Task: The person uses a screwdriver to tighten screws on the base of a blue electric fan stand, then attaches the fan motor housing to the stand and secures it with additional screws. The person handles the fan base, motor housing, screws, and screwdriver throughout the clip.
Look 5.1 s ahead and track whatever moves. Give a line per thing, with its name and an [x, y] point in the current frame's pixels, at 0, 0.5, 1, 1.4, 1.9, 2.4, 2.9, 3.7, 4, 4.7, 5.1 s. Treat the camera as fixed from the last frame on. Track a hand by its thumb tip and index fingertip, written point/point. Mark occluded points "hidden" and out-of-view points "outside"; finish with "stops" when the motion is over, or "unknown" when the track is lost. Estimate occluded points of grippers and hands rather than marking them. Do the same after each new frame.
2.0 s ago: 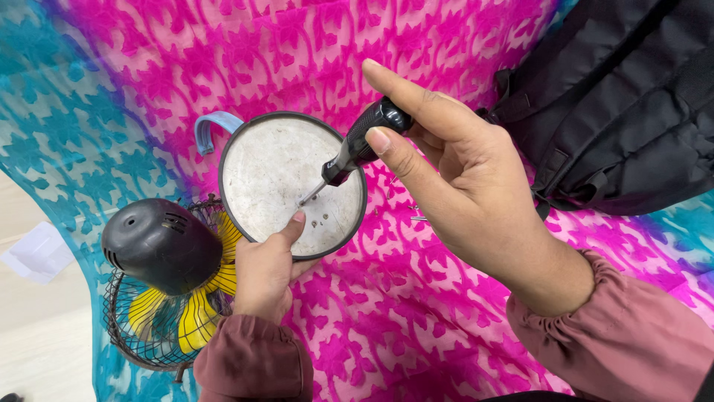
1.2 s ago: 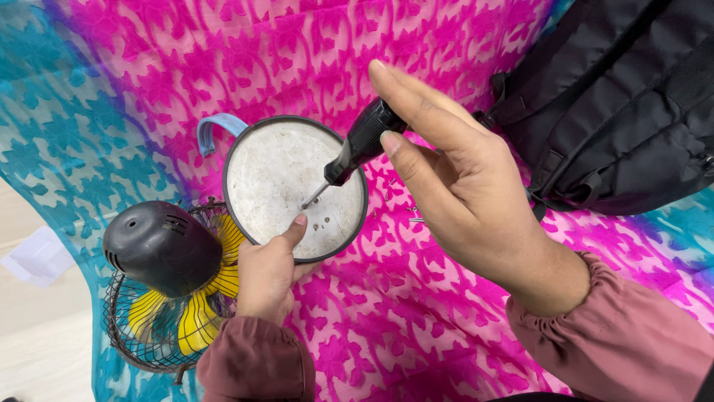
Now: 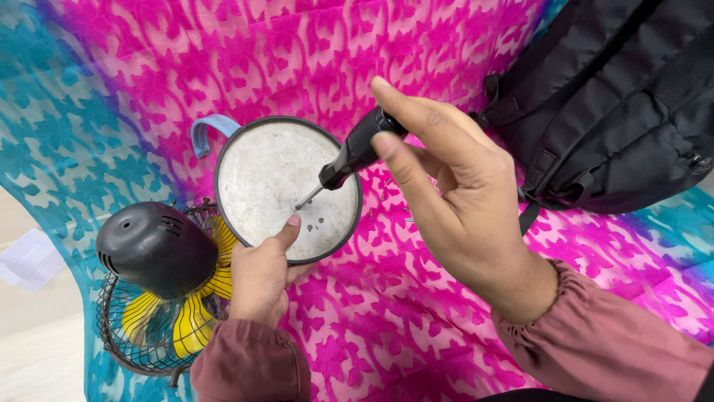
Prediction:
blue fan stand with round base and curved arm: [288, 190] [292, 190] [292, 189] [293, 187] [298, 188] [297, 190] [294, 188] [270, 186] [273, 186] stops
black-handled screwdriver: [351, 154] [354, 151] [347, 153] [358, 142] [363, 146] [359, 152] [367, 163] [416, 127] [391, 154] [372, 158] [362, 154]
left hand: [296, 221]/[292, 212] [299, 221]/[295, 212] [298, 219]/[296, 210] [300, 218]/[297, 213] [301, 219]/[298, 209] [300, 218]/[300, 213] [300, 218]/[295, 211] [279, 213]/[279, 209] [283, 214]/[284, 211] stops
right hand: [390, 142]/[380, 84] [380, 147]/[379, 78] [362, 154]/[360, 87] [381, 129]/[383, 63] [378, 137]/[387, 64] [373, 149]/[378, 94] [384, 184]/[387, 105] [438, 139]/[475, 86] [408, 163]/[431, 114] [388, 174]/[398, 122] [370, 170]/[371, 89]

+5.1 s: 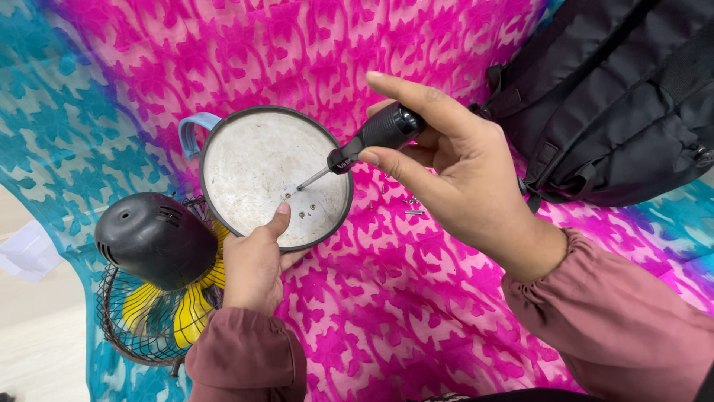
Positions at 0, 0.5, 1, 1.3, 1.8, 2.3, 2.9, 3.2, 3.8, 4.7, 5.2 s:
blue fan stand with round base and curved arm: [276, 179] [285, 178] [292, 177] [277, 169] [249, 141] [250, 152] [251, 152] [253, 153] [254, 158] [260, 161] [253, 166]
black-handled screwdriver: [364, 143] [355, 136] [357, 125] [406, 89] [476, 70] [411, 139] [403, 148] [399, 153] [391, 168] [388, 172] [381, 161]
left hand: [285, 208]/[286, 204] [294, 208]/[294, 206] [298, 207]/[297, 199] [285, 196]/[287, 191] [262, 176]/[270, 169] [270, 179]/[270, 171] [271, 183]/[269, 175] [274, 183]/[269, 175] [275, 190]/[265, 181] [283, 195]/[266, 188] [276, 196]/[266, 190]
right hand: [373, 159]/[373, 76] [363, 139]/[362, 90] [340, 127]/[352, 73] [424, 78]/[453, 32] [538, 50]/[583, 14] [424, 133]/[472, 96] [419, 142]/[458, 98] [414, 152]/[452, 108] [388, 181]/[423, 133] [396, 190]/[416, 119] [385, 178]/[408, 96]

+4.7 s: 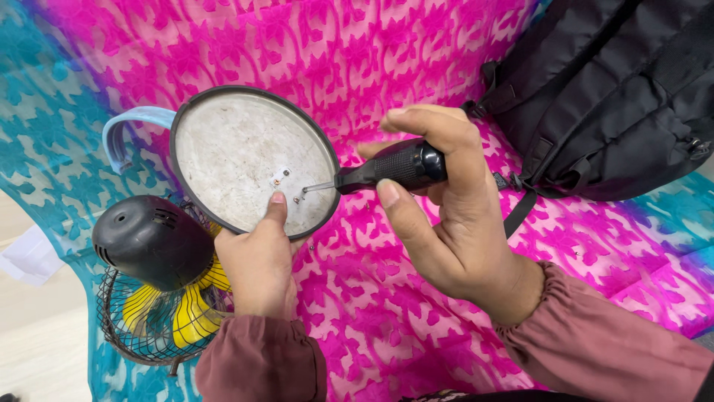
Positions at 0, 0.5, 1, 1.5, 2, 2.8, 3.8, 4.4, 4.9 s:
blue fan stand with round base and curved arm: [255, 163] [249, 168] [251, 167] [253, 172] [253, 172] [263, 178] [262, 177] [252, 179] [265, 179]
black-handled screwdriver: [377, 171] [370, 160] [387, 149] [372, 148] [369, 143] [371, 151] [361, 141] [360, 151] [359, 155]
left hand: [278, 196]/[262, 189] [272, 197]/[262, 191] [276, 197]/[262, 191] [276, 200]/[265, 200] [276, 201]/[261, 198] [283, 206]/[270, 209] [284, 205]/[274, 198] [275, 206]/[263, 204] [286, 209]/[278, 206]
right hand: [386, 188]/[404, 118] [375, 177]/[395, 95] [406, 136]/[436, 80] [387, 146]/[401, 47] [380, 148]/[406, 35] [395, 133]/[399, 68] [383, 145]/[398, 42] [390, 146]/[397, 72] [368, 155]/[371, 71]

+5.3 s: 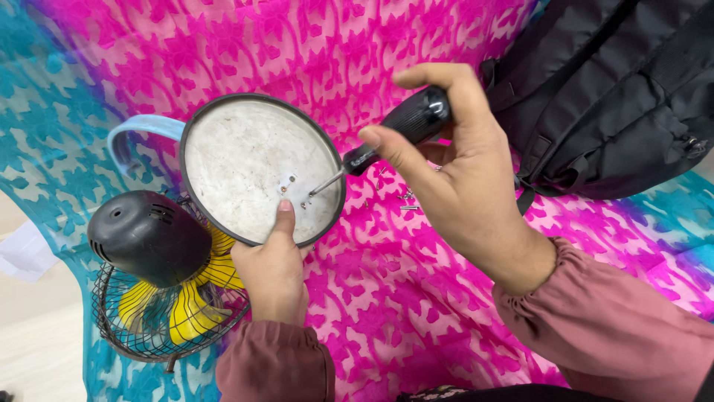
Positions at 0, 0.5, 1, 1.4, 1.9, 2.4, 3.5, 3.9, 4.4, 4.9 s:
blue fan stand with round base and curved arm: [262, 171] [244, 158] [257, 149] [262, 160] [255, 156] [280, 143] [282, 217] [315, 244] [328, 235] [315, 209]
black-handled screwdriver: [383, 138] [444, 105] [419, 130] [471, 134] [419, 223] [419, 230] [408, 253] [406, 244] [398, 248] [399, 236]
left hand: [284, 200]/[272, 192] [272, 193]/[259, 188] [287, 196]/[271, 185] [289, 205]/[265, 189] [278, 200]/[281, 180] [307, 199]/[288, 174] [324, 260]/[327, 227] [267, 240]/[287, 224] [289, 224]/[238, 213] [360, 219]/[325, 222]
right hand: [373, 133]/[400, 81] [483, 67]/[518, 50] [425, 103]/[478, 87] [471, 80]/[522, 86] [352, 161]/[349, 156] [347, 170]/[365, 179] [374, 175]/[370, 188] [391, 176]/[396, 171] [388, 192]/[395, 182] [402, 166]/[396, 171]

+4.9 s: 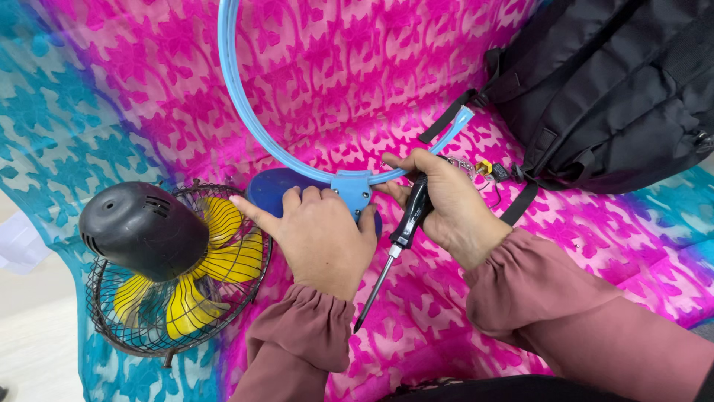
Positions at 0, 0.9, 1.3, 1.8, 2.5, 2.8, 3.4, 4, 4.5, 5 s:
blue fan stand with round base and curved arm: [318, 201] [328, 187] [348, 169] [356, 156] [323, 174] [324, 171] [340, 186] [333, 176] [354, 155] [347, 175]
black-handled screwdriver: [404, 229] [428, 225] [406, 235] [410, 234] [394, 173] [397, 174] [433, 209] [415, 167] [429, 212] [426, 215]
left hand: [364, 212]/[328, 215] [319, 183]/[327, 172] [311, 197]/[322, 175] [337, 181]/[342, 164] [346, 196]/[318, 159] [361, 192]/[333, 167] [339, 176]/[309, 152] [335, 169]/[308, 158] [233, 143]/[260, 144] [265, 137]/[265, 129]
right hand: [408, 157]/[401, 162] [368, 184]/[366, 152] [359, 168]/[362, 175] [375, 161]/[378, 167] [341, 203]/[341, 158] [349, 181]/[350, 148] [370, 169]/[363, 146] [363, 171]/[367, 137] [399, 126]/[392, 136] [387, 147]/[383, 149]

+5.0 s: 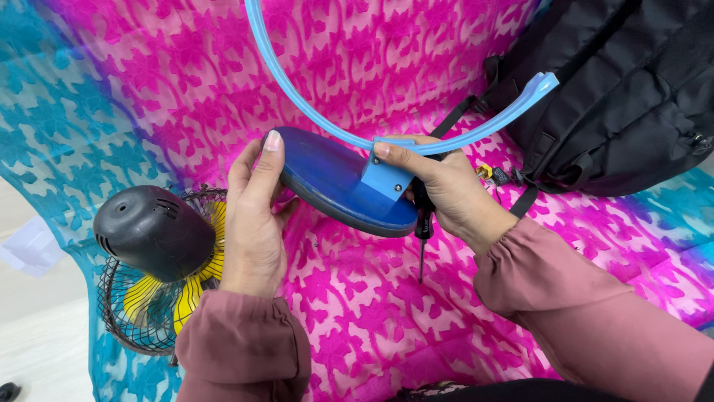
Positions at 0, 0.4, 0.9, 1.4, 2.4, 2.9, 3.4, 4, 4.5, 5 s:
blue fan stand with round base and curved arm: [346, 179] [347, 167] [348, 184] [329, 189] [332, 213] [332, 240] [326, 252] [329, 254] [326, 252] [333, 208]
black-handled screwdriver: [423, 218] [428, 229] [427, 229] [418, 239] [435, 161] [446, 216] [405, 221] stops
small silver screw: hidden hidden hidden hidden hidden hidden hidden [407, 199] [403, 193] [315, 150]
left hand: [267, 142]/[268, 136] [246, 149]/[282, 142] [241, 146]/[283, 148] [381, 209]/[332, 150] [307, 214]/[282, 190] [317, 251]/[290, 227] [326, 271]/[305, 248] [328, 274]/[312, 250] [324, 266]/[309, 244] [304, 199]/[307, 190]
right hand: [383, 152]/[381, 154] [397, 138]/[389, 152] [388, 147]/[385, 166] [356, 169]/[363, 176] [468, 91]/[477, 102] [519, 193]/[490, 208] [444, 208]/[447, 206] [414, 211]/[415, 202] [409, 191]/[415, 185] [336, 160]/[321, 147]

